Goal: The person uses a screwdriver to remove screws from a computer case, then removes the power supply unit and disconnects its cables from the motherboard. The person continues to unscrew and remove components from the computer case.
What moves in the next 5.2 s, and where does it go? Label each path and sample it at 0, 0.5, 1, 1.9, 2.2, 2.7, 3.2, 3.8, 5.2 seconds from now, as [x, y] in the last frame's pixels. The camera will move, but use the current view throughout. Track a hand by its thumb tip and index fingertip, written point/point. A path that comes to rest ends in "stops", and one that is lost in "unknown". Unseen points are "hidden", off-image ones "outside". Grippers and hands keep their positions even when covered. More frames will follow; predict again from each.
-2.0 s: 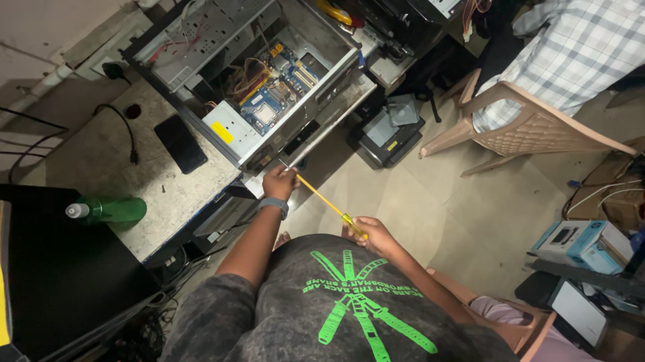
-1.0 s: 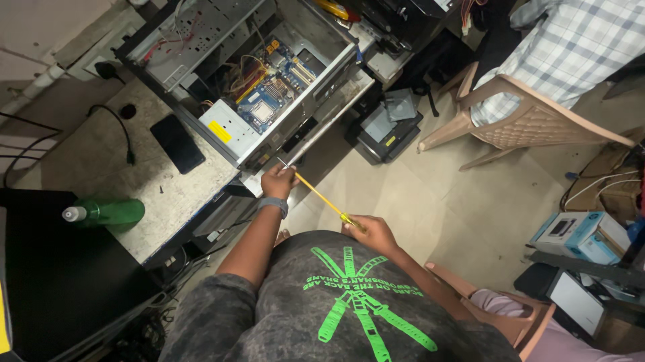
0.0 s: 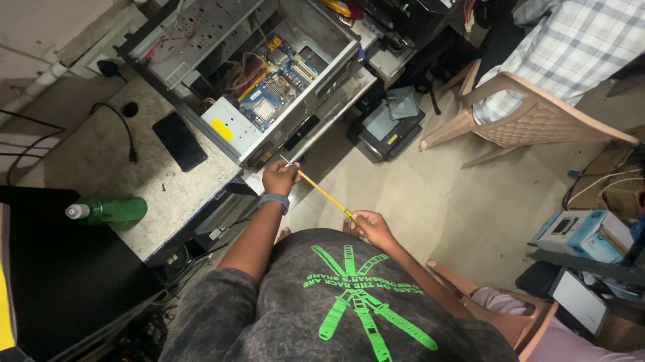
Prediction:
left hand: [297, 164]/[290, 162] [296, 163]/[289, 165] [296, 164]/[291, 165] [281, 161]/[284, 160] [275, 159]/[277, 156] [278, 160]/[280, 159] [282, 163]/[283, 161] [282, 164]/[282, 161] [288, 165]/[289, 165]
right hand: [355, 217]/[349, 224] [356, 216]/[347, 222] [347, 225]/[343, 224] [345, 221]/[337, 227] [349, 213]/[342, 223] [343, 214]/[337, 230] [344, 215]/[341, 231] [348, 214]/[344, 232] [336, 224]/[344, 221]

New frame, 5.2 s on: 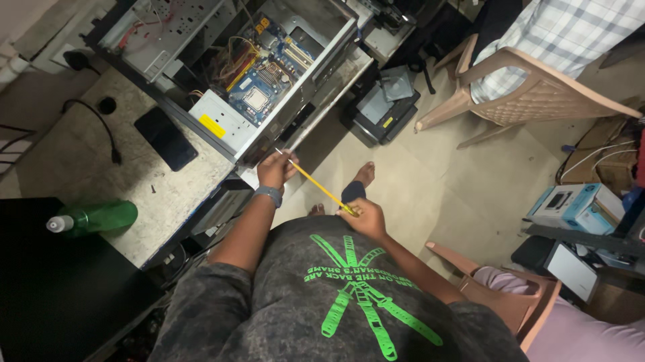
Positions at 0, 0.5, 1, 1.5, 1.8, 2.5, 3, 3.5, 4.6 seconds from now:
left hand: [287, 153]/[289, 154] [284, 153]/[290, 151] [293, 156]/[294, 154] [295, 158]/[294, 150] [295, 156]/[295, 152] [280, 145]/[282, 143] stops
right hand: [340, 212]/[348, 209] [352, 207]/[342, 221] [353, 219]/[359, 213] [360, 215]/[349, 223] [358, 219]/[357, 214] [360, 216]/[362, 206] [368, 206]/[352, 218] [360, 219]/[364, 208] [360, 214]/[367, 206]

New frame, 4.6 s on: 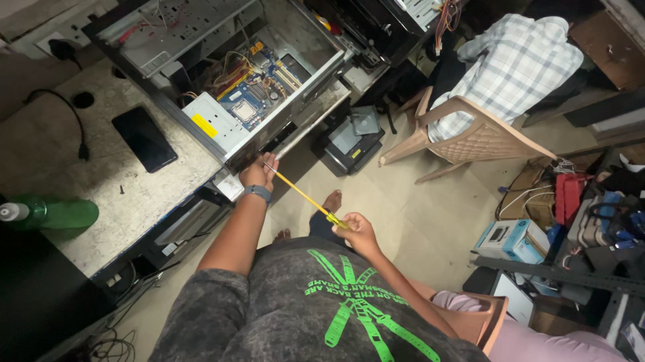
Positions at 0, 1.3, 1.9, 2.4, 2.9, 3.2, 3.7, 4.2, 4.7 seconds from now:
yellow screwdriver: [305, 196] [306, 198] [307, 202] [306, 194] [306, 194] [307, 194] [309, 205] [363, 221] [367, 242]
left hand: [262, 156]/[264, 156] [263, 156]/[267, 154] [265, 155]/[270, 151] [261, 155]/[266, 155] [261, 156]/[265, 152] [259, 155]/[266, 151] [251, 171]/[256, 169] [177, 205]/[176, 204] [143, 207]/[144, 209]
right hand: [337, 227]/[343, 221] [340, 228]/[337, 228] [339, 222]/[329, 228] [334, 231]/[338, 221] [333, 226]/[334, 222] [337, 226]/[340, 219] [353, 240]/[352, 234] [374, 243]/[374, 241] [378, 263]/[383, 259]

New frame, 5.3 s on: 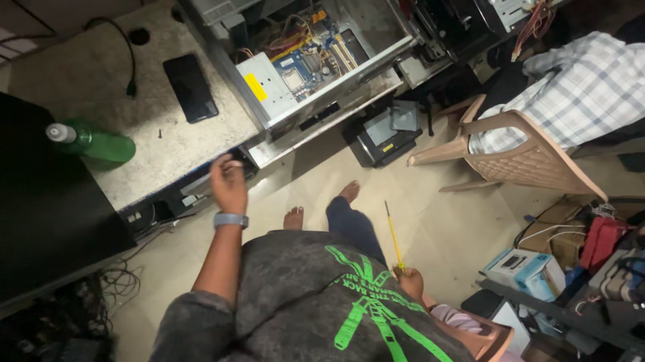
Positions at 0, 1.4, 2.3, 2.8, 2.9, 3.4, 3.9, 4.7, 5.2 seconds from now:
yellow screwdriver: [395, 241] [403, 103] [342, 94] [336, 71] stops
grey power supply unit: [265, 85] [265, 85] [265, 85] [265, 85] [265, 85] [270, 69] [267, 66] [263, 62] [271, 47]
left hand: [238, 164]/[231, 156] [323, 144]/[320, 136] [286, 42]/[272, 29] [266, 24]/[249, 14] [262, 21]/[242, 14] [260, 27]/[248, 11] [287, 42]/[265, 27] [280, 51]/[261, 26] [292, 37]/[264, 14]
right hand: [391, 261]/[396, 275] [408, 128]/[410, 137] [342, 84]/[343, 89] [353, 63]/[347, 74] [343, 21]/[337, 37] [271, 19]/[266, 17] [266, 23]/[261, 23] [264, 9]/[259, 6] outside

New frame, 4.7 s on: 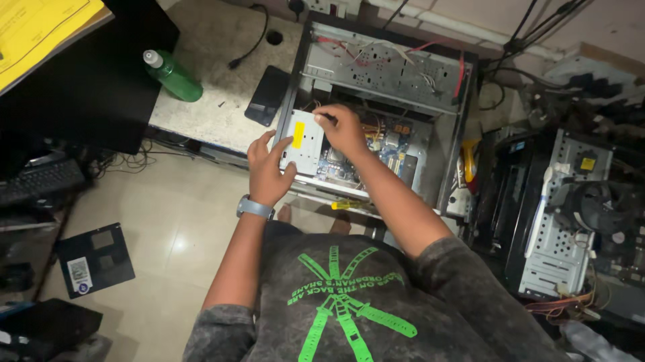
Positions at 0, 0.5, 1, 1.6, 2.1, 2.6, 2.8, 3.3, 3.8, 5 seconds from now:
grey power supply unit: [305, 141] [320, 134] [318, 133] [318, 124] [356, 132] [405, 147] [409, 150] [370, 108] [330, 54] [337, 61]
left hand: [292, 165]/[289, 139] [307, 166]/[297, 134] [308, 164]/[297, 132] [281, 152]/[278, 121] [279, 151]/[279, 121] [288, 146]/[281, 119] [304, 155]/[284, 120] [360, 145]/[341, 84] [336, 100]/[313, 70] [338, 104]/[316, 76]
right hand: [318, 119]/[317, 113] [334, 110]/[333, 105] [321, 172]/[323, 101] [323, 162]/[339, 110] [377, 159]/[408, 110] [445, 171]/[448, 134] [448, 175]/[446, 140] [409, 117]/[431, 79] [383, 71]/[402, 52] [349, 120]/[363, 101]

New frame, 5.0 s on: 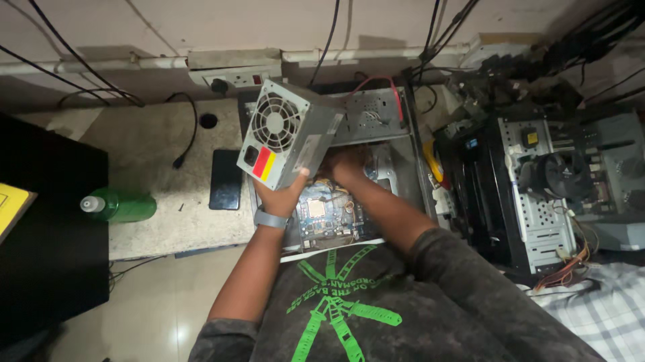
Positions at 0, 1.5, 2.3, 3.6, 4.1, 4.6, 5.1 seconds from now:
left hand: [305, 171]/[275, 153] [301, 167]/[271, 150] [300, 168]/[275, 150] [298, 168]/[263, 149] [297, 166]/[264, 148] [297, 167]/[263, 149] [296, 166]/[258, 148]
right hand: [317, 170]/[323, 148] [318, 171]/[321, 153] [325, 173]/[328, 143] [329, 141]/[321, 140] [333, 142]/[317, 144] [337, 137]/[314, 142] [323, 180]/[327, 154]

